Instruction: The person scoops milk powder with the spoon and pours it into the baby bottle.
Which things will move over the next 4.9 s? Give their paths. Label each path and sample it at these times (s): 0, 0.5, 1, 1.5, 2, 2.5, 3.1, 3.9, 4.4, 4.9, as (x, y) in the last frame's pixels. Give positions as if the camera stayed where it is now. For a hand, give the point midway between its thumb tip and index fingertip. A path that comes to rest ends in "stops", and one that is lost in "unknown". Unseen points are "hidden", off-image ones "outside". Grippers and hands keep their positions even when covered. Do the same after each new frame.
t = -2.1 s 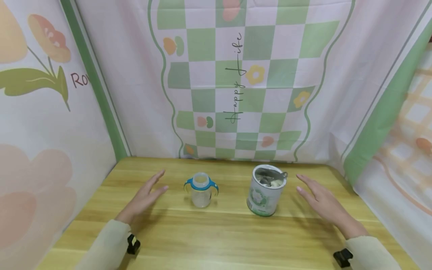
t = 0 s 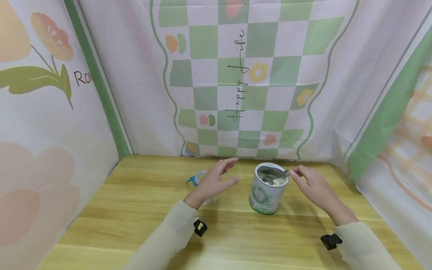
metal measuring spoon: (276, 177) (276, 177) (276, 177) (276, 177) (277, 177) (274, 177) (271, 176) (268, 178) (272, 177) (274, 175)
left hand: (247, 168) (265, 174) (271, 176) (276, 174) (279, 177) stops
right hand: (299, 174) (298, 176) (298, 176) (297, 176) (296, 175) (290, 175) (282, 177) (281, 179) (288, 175) (296, 172)

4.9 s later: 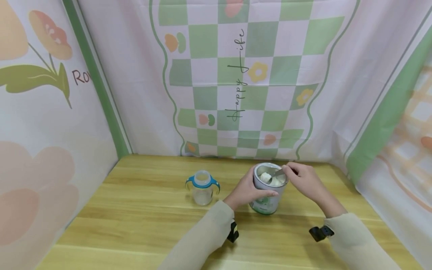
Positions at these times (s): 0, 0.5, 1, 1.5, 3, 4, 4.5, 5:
metal measuring spoon: (274, 175) (276, 174) (276, 173) (278, 172) (254, 162) (223, 164) (215, 166) (212, 170)
left hand: (279, 177) (279, 177) (279, 177) (277, 175) (250, 163) (222, 167) (215, 176) (214, 179)
right hand: (295, 172) (298, 172) (297, 171) (300, 169) (277, 161) (245, 162) (235, 165) (231, 169)

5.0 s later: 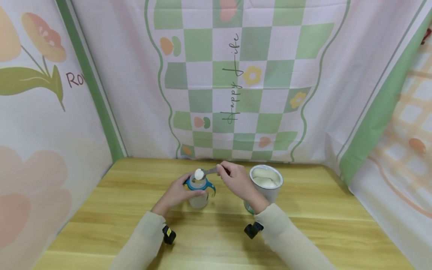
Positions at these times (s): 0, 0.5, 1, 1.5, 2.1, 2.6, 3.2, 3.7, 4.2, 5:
metal measuring spoon: (207, 172) (205, 175) (203, 178) (204, 179) (203, 179) (203, 179) (204, 178) (207, 174) (209, 173) (226, 169)
right hand: (226, 171) (223, 175) (219, 180) (219, 184) (221, 185) (221, 185) (222, 183) (225, 177) (229, 173) (244, 167)

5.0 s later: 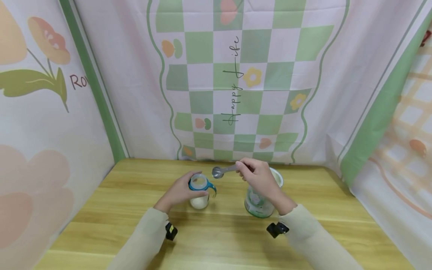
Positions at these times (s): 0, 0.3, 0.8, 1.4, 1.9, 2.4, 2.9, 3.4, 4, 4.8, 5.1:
metal measuring spoon: (226, 170) (237, 168) (255, 165) (274, 167) (274, 174) (270, 179) (269, 180) (266, 179) (261, 182) (263, 180) (266, 179)
left hand: (214, 181) (217, 178) (227, 172) (251, 172) (266, 177) (270, 177) (273, 176) stops
right hand: (245, 167) (257, 166) (277, 163) (293, 165) (293, 172) (287, 175) (281, 175) (279, 178) (274, 183) (279, 178) (286, 176)

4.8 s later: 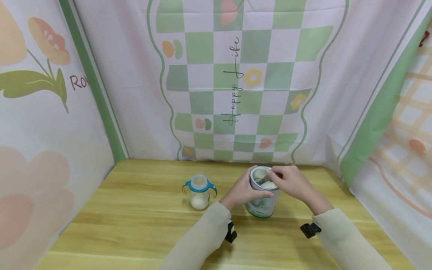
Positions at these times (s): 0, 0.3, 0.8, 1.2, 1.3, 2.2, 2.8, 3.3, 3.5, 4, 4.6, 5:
metal measuring spoon: (264, 180) (267, 179) (270, 176) (271, 175) (272, 175) (272, 174) (272, 172) (273, 170) (272, 170) (266, 168) (257, 166) (247, 166)
left hand: (274, 178) (274, 178) (275, 178) (274, 178) (274, 178) (274, 178) (274, 178) (272, 176) (271, 174) (265, 171) (256, 167) (245, 165)
right hand: (280, 178) (286, 176) (290, 172) (292, 172) (292, 172) (293, 170) (296, 169) (297, 168) (296, 167) (290, 165) (281, 163) (270, 163)

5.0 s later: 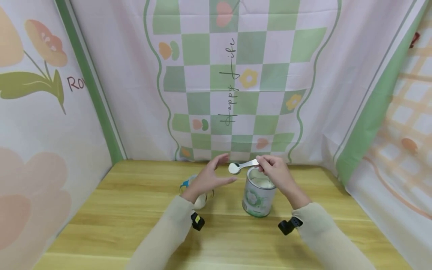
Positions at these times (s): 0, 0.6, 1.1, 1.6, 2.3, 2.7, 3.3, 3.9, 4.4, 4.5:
metal measuring spoon: (243, 166) (225, 166) (214, 168) (208, 169) (206, 172) (204, 175) (202, 178) stops
left hand: (242, 165) (224, 164) (213, 169) (210, 179) (208, 182) stops
right hand: (266, 162) (247, 162) (236, 164) (229, 165) (225, 168) (221, 171) (216, 178) (217, 186) stops

